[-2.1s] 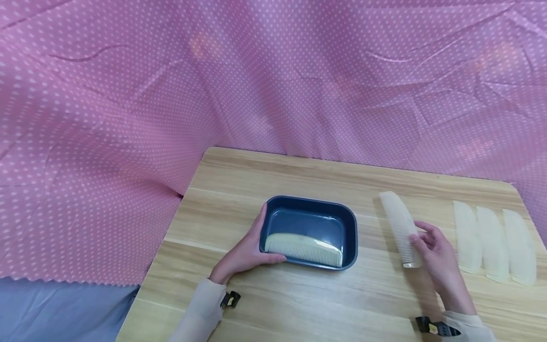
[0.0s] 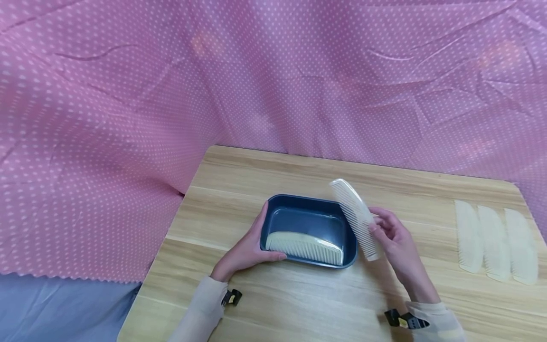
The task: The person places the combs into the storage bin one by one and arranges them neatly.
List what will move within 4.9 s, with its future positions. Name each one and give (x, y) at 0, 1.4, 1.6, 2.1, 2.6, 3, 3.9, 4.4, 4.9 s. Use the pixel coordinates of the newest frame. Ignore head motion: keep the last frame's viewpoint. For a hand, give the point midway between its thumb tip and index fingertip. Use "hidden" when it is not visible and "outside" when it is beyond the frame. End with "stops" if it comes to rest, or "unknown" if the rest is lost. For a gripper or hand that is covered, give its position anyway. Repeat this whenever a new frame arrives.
cream plastic comb: (357, 218) (321, 223) (316, 224) (309, 229) (303, 241) (303, 243) stops
right hand: (364, 216) (330, 220) (327, 221) (317, 225) (309, 232) (308, 234) (305, 240) (306, 238) (311, 230)

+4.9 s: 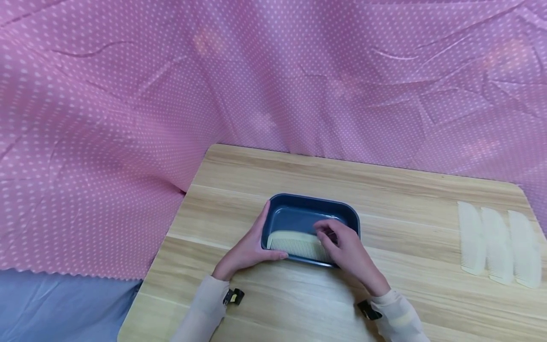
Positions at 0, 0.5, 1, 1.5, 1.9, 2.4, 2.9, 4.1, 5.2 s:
right hand: (312, 230) (317, 228) (326, 226) (344, 218) (356, 214) (374, 210) (394, 215) (427, 227) (442, 237)

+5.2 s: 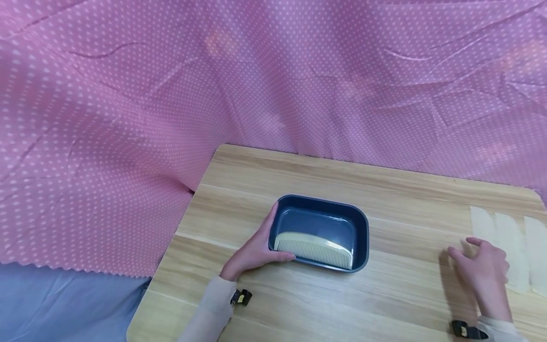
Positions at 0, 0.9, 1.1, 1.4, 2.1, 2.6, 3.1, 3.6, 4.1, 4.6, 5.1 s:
cream plastic comb: (485, 235) (482, 240) (480, 240) (473, 239) (465, 236) (454, 233) (441, 227) (426, 221) (413, 222) (393, 225) (372, 227)
right hand: (455, 242) (473, 250) (475, 251) (475, 253) (467, 249) (461, 244) (443, 239) (434, 234) (422, 233) (403, 234) (383, 235)

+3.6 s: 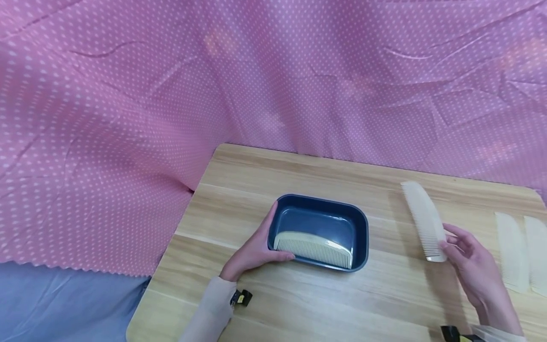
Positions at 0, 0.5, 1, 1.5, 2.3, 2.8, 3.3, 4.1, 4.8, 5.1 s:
cream plastic comb: (426, 220) (412, 222) (391, 225) (370, 228) (346, 231) (343, 230) (334, 230) (315, 244) stops
right hand: (434, 233) (422, 233) (403, 233) (383, 235) (363, 235) (358, 233) (350, 231) (333, 237) (328, 244) (326, 244)

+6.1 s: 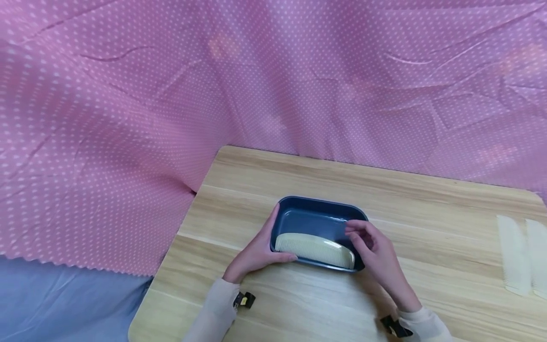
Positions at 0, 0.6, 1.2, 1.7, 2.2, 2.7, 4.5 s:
right hand: (343, 229) (372, 225) (425, 224) (458, 231) (481, 237) (498, 246) (509, 272)

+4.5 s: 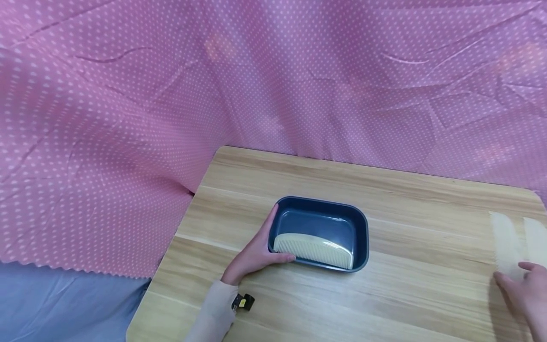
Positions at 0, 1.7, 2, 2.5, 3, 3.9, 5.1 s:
cream plastic comb: (508, 249) hidden (459, 231) (439, 223) (421, 221) (364, 229) (319, 239)

